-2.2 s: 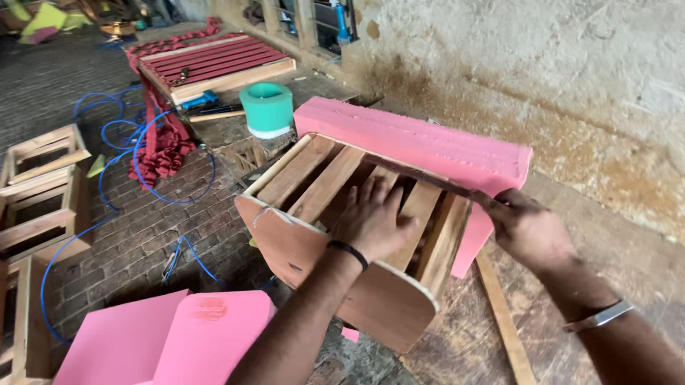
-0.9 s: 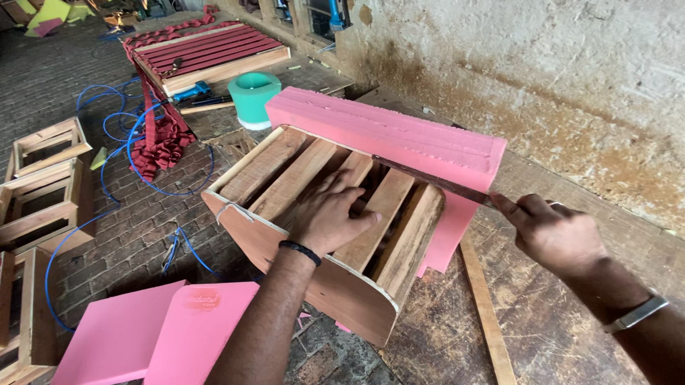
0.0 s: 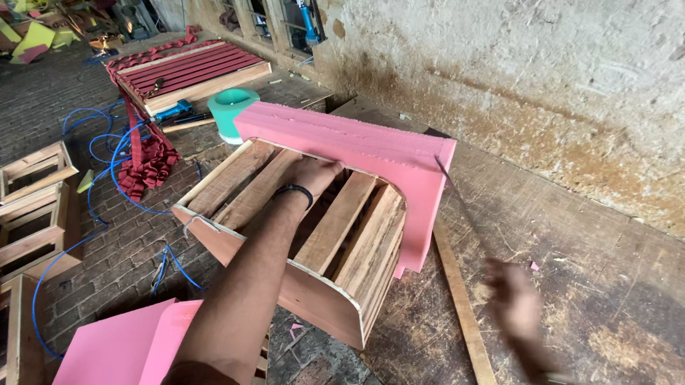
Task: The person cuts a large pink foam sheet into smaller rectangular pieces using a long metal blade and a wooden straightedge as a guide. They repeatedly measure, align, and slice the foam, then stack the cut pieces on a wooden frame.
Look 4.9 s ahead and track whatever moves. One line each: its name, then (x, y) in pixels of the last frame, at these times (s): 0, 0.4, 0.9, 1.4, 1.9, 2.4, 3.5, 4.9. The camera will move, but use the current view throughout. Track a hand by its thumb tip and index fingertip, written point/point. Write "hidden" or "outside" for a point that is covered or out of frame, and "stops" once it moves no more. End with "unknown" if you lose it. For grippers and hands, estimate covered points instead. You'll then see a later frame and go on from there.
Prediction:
long metal blade: (466, 214) (401, 194) (399, 281) (359, 323) (336, 314) (338, 337) (332, 322) (425, 213)
slatted wooden frame with pink foam attached: (321, 209) (317, 203) (351, 198) (347, 224) (333, 231) (341, 238) (341, 238) (344, 217)
left hand: (343, 166)/(331, 161) (314, 149)/(307, 159) (288, 199)/(294, 191) (286, 276)/(291, 268) (321, 366)/(281, 334) (320, 361)/(290, 325) (316, 358)/(290, 326) (294, 269)/(284, 237)
right hand: (502, 269)/(491, 261) (398, 256)/(390, 256) (392, 287)/(387, 281) (370, 346)/(362, 344) (337, 372)/(331, 360) (329, 368)/(330, 359) (327, 362)/(329, 354) (391, 289)/(383, 287)

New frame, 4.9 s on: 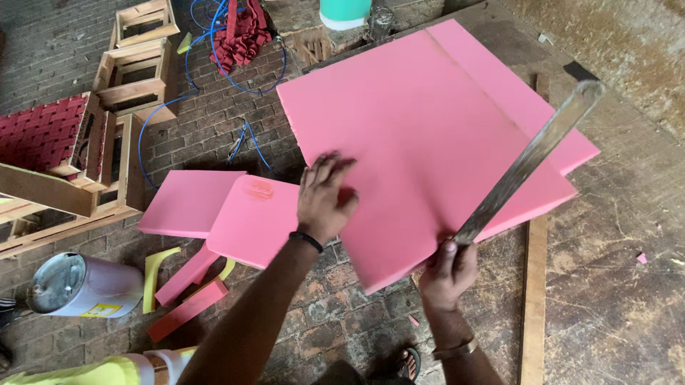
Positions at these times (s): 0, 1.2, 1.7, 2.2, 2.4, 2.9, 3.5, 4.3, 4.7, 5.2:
long metal blade: (524, 167) (561, 275) (467, 298) (455, 290) (467, 309) (472, 273) (473, 273) (420, 305) (474, 356) (565, 315)
slatted wooden frame with pink foam attached: (423, 150) (428, 134) (421, 144) (421, 144) (421, 144) (421, 144) (421, 144) (421, 144) (407, 138) (409, 130)
left hand: (354, 192)/(350, 157) (407, 261)/(456, 218) (406, 259)/(455, 217) (411, 261)/(455, 217) (414, 266)/(454, 216) (421, 269)/(446, 218) (420, 270)/(447, 219) (423, 263)/(442, 224) (390, 243)/(410, 226) (371, 158)/(366, 166)
right hand: (453, 239)/(444, 236) (485, 275)/(491, 261) (405, 284)/(416, 280) (400, 285)/(414, 284) (398, 290)/(414, 287) (415, 278)/(427, 275) (422, 278)/(423, 283) (387, 320)/(390, 321) (409, 345)/(418, 350) (503, 333)/(510, 340)

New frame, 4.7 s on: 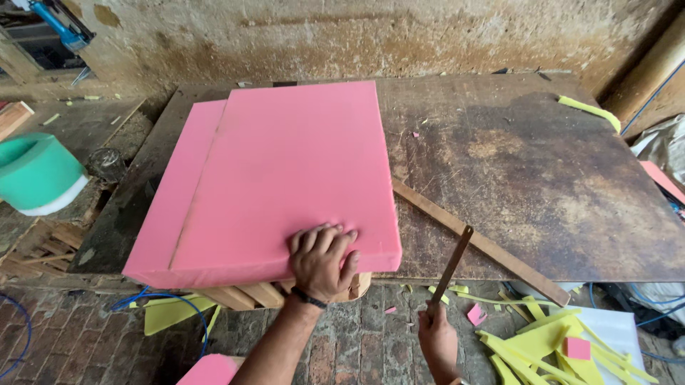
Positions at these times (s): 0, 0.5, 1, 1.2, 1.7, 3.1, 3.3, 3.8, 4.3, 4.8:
long metal blade: (451, 267) (449, 192) (418, 207) (416, 207) (450, 185) (332, 172) (322, 182) (278, 192) (284, 190) (405, 125)
slatted wooden frame with pink foam attached: (278, 184) (269, 182) (261, 173) (273, 174) (264, 185) (278, 194) (273, 192) (270, 192) (275, 185) (275, 185)
long wooden straightedge: (455, 225) (455, 225) (407, 164) (415, 146) (428, 132) (302, 202) (291, 207) (279, 208) (272, 209) (281, 200)
left hand: (357, 254)/(349, 233) (271, 222)/(271, 234) (376, 185)/(345, 143) (366, 181)/(342, 138) (343, 198)/(331, 167) (260, 252)/(262, 243) (253, 244)/(254, 238) (259, 242)/(260, 236) (260, 229)/(260, 220) (143, 265)/(121, 273)
right hand: (422, 314)/(429, 309) (444, 235)/(450, 235) (439, 232)/(446, 228) (438, 230)/(445, 225) (469, 217)/(482, 212) (373, 189)/(365, 173) (365, 191)/(350, 174) (321, 203)/(312, 178) (327, 202)/(319, 177) (409, 172)/(408, 177)

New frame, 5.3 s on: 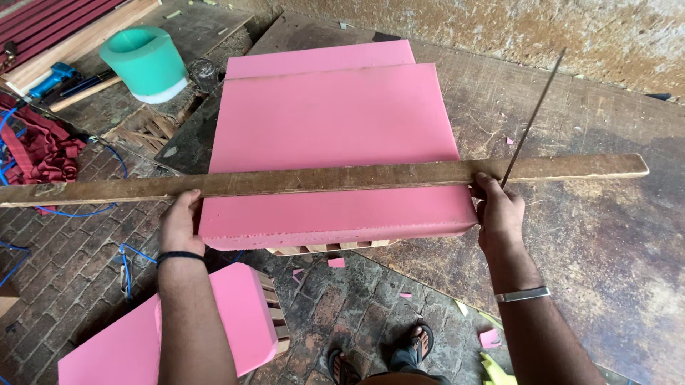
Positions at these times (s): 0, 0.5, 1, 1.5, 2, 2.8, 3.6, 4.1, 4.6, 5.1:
long metal blade: (532, 120) (511, 150) (514, 148) (517, 146) (520, 145) (527, 121) (530, 133) (533, 132) (528, 124) (526, 130)
long wooden straightedge: (332, 179) (328, 180) (350, 177) (343, 181) (341, 181) (346, 176) (347, 177) (340, 183) (339, 185) (330, 187)
left hand: (196, 190)/(200, 189) (199, 214)/(199, 210) (207, 200)/(213, 199) (214, 196)/(220, 197) (212, 197)/(217, 196) (205, 216)/(210, 205) (216, 220)/(208, 216) (210, 201)/(215, 206) (207, 203)/(213, 207) (198, 203)/(202, 205)
right hand: (484, 175)/(479, 179) (486, 179)/(478, 186) (489, 173)/(484, 177) (494, 172)/(491, 176) (488, 167)/(487, 170) (483, 171)/(484, 171) (486, 171)/(496, 176) (488, 171)/(489, 175) (483, 170)/(481, 176) (480, 178)/(477, 180)

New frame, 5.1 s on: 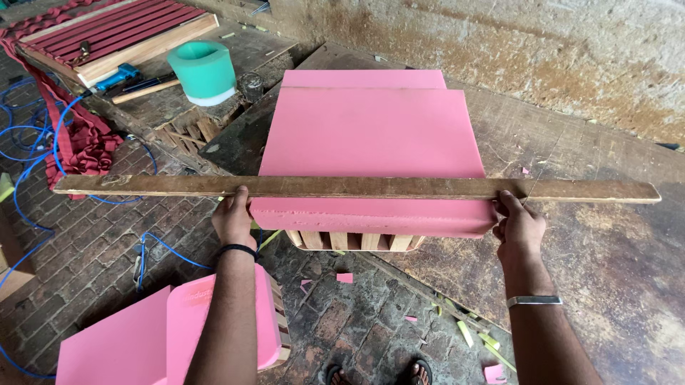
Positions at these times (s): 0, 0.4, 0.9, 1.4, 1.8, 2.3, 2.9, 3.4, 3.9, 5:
long metal blade: (552, 154) (550, 158) (550, 158) (556, 158) (562, 158) (564, 158) (568, 155) (560, 162) (438, 140) (310, 199)
left hand: (241, 189)/(243, 192) (242, 188)/(242, 190) (243, 188)/(244, 189) (246, 189)/(238, 193) (246, 192)/(244, 195) (245, 190)/(245, 190) (243, 190)/(242, 188) (242, 190)/(243, 190) (225, 193)/(221, 195) (309, 197)/(319, 183)
right hand: (504, 195)/(502, 196) (504, 195)/(500, 196) (504, 193)/(501, 198) (506, 193)/(503, 196) (507, 192)/(503, 194) (510, 192)/(504, 191) (509, 191)/(505, 192) (507, 195)/(503, 198) (468, 213)/(468, 213) (362, 206)/(339, 193)

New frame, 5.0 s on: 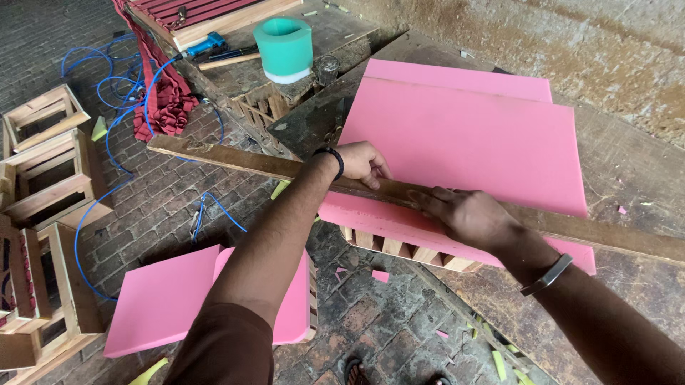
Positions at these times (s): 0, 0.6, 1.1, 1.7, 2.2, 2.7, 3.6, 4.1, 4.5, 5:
long metal blade: (380, 195) (390, 196) (405, 194) (509, 212) (646, 238) (661, 171) (413, 137) (352, 132) (335, 132) (333, 135)
long wooden straightedge: (423, 197) (424, 196) (435, 195) (435, 190) (447, 190) (432, 168) (425, 144) stops
left hand: (375, 190)/(388, 178) (377, 188)/(388, 179) (449, 192)/(436, 170) (445, 183)/(425, 164) (458, 187)/(445, 170) (439, 179)/(441, 154) (346, 170)/(307, 150) (325, 154)/(323, 159) stops
right hand: (434, 213)/(412, 195) (453, 212)/(431, 204) (489, 222)/(460, 211) (616, 231)/(566, 223) outside outside (450, 191)/(448, 184) (394, 150)/(384, 137) (379, 144)/(368, 137) (375, 145)/(367, 140)

